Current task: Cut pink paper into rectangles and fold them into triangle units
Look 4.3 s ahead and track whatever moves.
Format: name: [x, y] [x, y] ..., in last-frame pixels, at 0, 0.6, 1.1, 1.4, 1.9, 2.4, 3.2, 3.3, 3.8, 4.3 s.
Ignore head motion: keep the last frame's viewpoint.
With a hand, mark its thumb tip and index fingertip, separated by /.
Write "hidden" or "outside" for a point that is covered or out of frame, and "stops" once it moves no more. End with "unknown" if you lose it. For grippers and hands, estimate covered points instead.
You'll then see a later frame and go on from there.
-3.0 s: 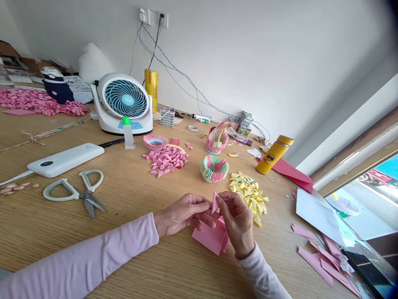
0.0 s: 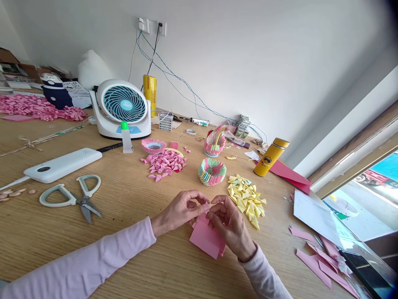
folded pink paper triangle: [207, 207] [209, 205] [207, 202] [210, 207] [213, 205] [210, 206] [224, 179] [223, 177] [219, 175] [217, 175]
left hand: [213, 207]/[208, 208] [212, 206]/[208, 208] [206, 204]/[209, 203] [209, 213]/[215, 207] [207, 208]/[210, 207] [206, 208]/[208, 207] [210, 181]/[215, 175] [210, 181]/[216, 175] [213, 181]/[214, 179] [212, 180]/[213, 179]
right hand: [209, 212]/[212, 208] [211, 211]/[213, 205] [212, 202]/[208, 206] [216, 204]/[214, 200] [216, 205]/[217, 203] [216, 202]/[215, 203] [228, 178]/[228, 178] [226, 177]/[226, 176] [221, 174]/[221, 175] [219, 175]/[218, 174]

